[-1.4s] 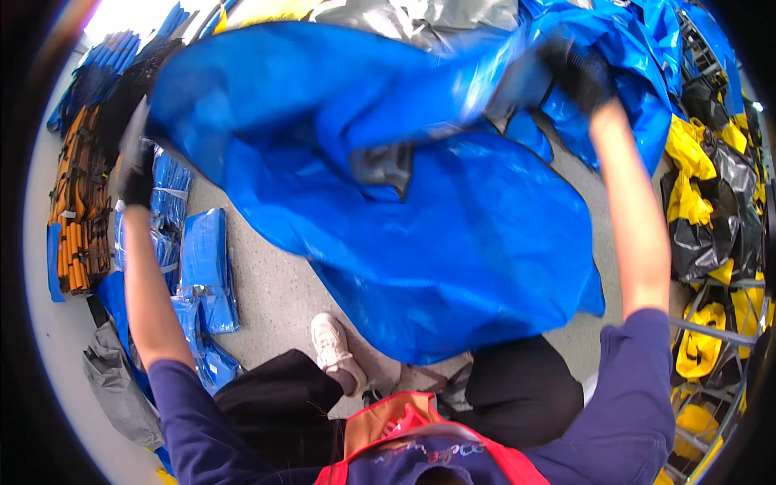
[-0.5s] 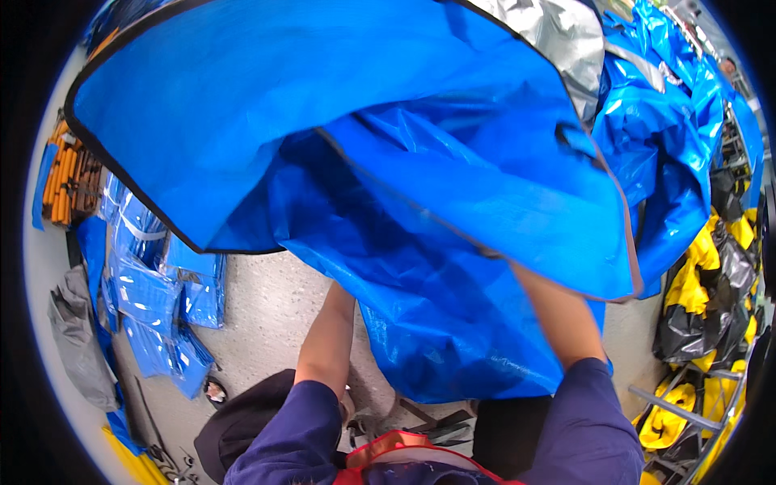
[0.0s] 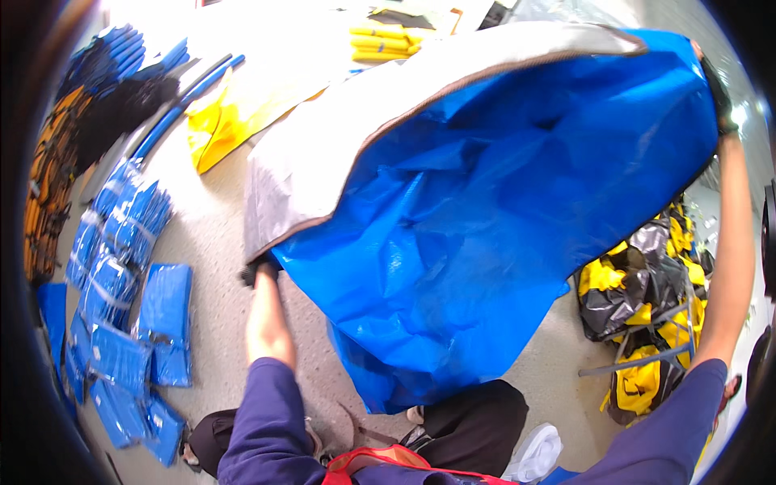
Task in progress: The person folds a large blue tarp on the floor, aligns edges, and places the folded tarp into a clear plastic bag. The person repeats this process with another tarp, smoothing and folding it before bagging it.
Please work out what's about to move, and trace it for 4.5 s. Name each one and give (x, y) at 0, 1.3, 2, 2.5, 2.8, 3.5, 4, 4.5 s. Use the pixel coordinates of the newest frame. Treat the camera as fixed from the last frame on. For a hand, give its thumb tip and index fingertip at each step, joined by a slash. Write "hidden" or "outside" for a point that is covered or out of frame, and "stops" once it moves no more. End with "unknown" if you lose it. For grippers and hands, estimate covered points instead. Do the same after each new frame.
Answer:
large blue tarp with silver underside: (455, 218) outside (345, 350) (363, 335) (358, 346) (245, 360) (338, 346) (345, 365)
right hand: (716, 61)/(690, 46) (696, 284)/(697, 282) (566, 349)/(568, 347) (536, 411)/(540, 406) (529, 400)/(544, 382) (403, 244)/(407, 226) (521, 422)/(533, 420) (459, 385)/(453, 373)

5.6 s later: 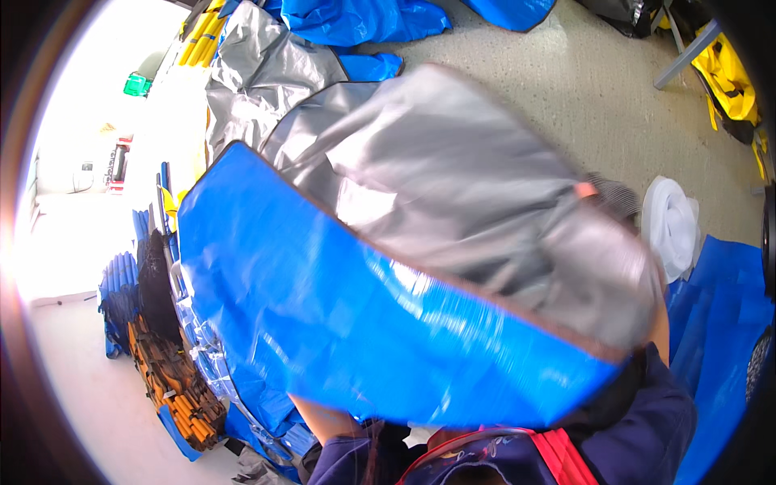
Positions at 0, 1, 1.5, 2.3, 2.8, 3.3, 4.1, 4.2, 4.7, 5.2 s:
large blue tarp with silver underside: (400, 261) (432, 222) (438, 221) (450, 196) (463, 217) (466, 207) (474, 223) (472, 228) (392, 271) (367, 282)
left hand: (254, 326)/(248, 316) (468, 293)/(457, 263) (459, 276)/(436, 250) (419, 236)/(403, 217) (453, 302)/(447, 275) (451, 307)/(442, 278) (479, 311)/(466, 281) (481, 331)/(476, 299) (311, 390)/(288, 388) (269, 404)/(274, 411)
right hand: (561, 221)/(562, 224) (650, 192)/(661, 190) (676, 195)/(679, 186) (616, 159)/(618, 137) (643, 195)/(636, 178) (651, 232)/(656, 220) (663, 221)/(668, 217) (673, 205)/(678, 205) (622, 261)/(617, 265) (646, 236)/(645, 243)

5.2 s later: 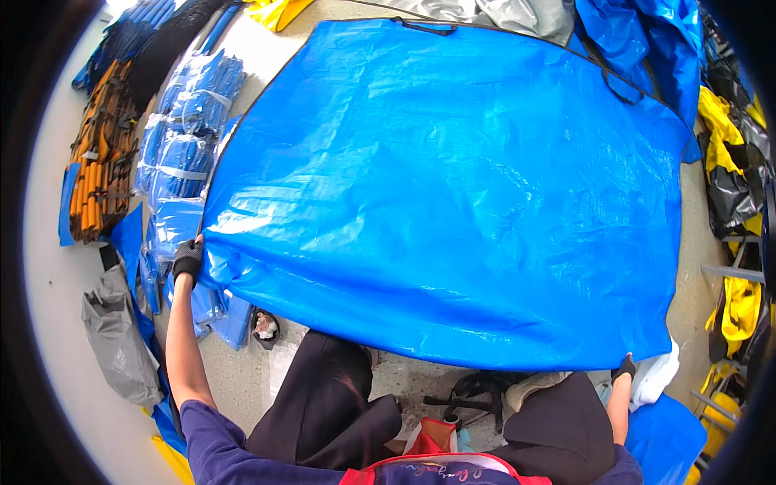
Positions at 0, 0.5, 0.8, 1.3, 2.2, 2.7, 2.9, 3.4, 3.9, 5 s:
large blue tarp with silver underside: (449, 194) (441, 213) (456, 243) (447, 246) (524, 236) (533, 204) (553, 240) (603, 254) (609, 260) (509, 205)
left hand: (196, 238)/(193, 250) (204, 280)/(200, 285) (361, 295)/(363, 264) (210, 281)/(210, 291) (413, 305)/(426, 275) (319, 332)/(333, 319) (300, 321)/(312, 302) (503, 387)/(523, 344) (497, 383)/(520, 342) (367, 338)/(379, 318)
right hand: (631, 348)/(624, 352) (628, 358)/(623, 365) (595, 322)/(613, 314) (539, 333)/(557, 304) (520, 351)/(526, 321) (611, 364)/(627, 342) (630, 361)/(638, 359) (663, 344)/(658, 349) (674, 335)/(672, 341) (606, 352)/(604, 344)

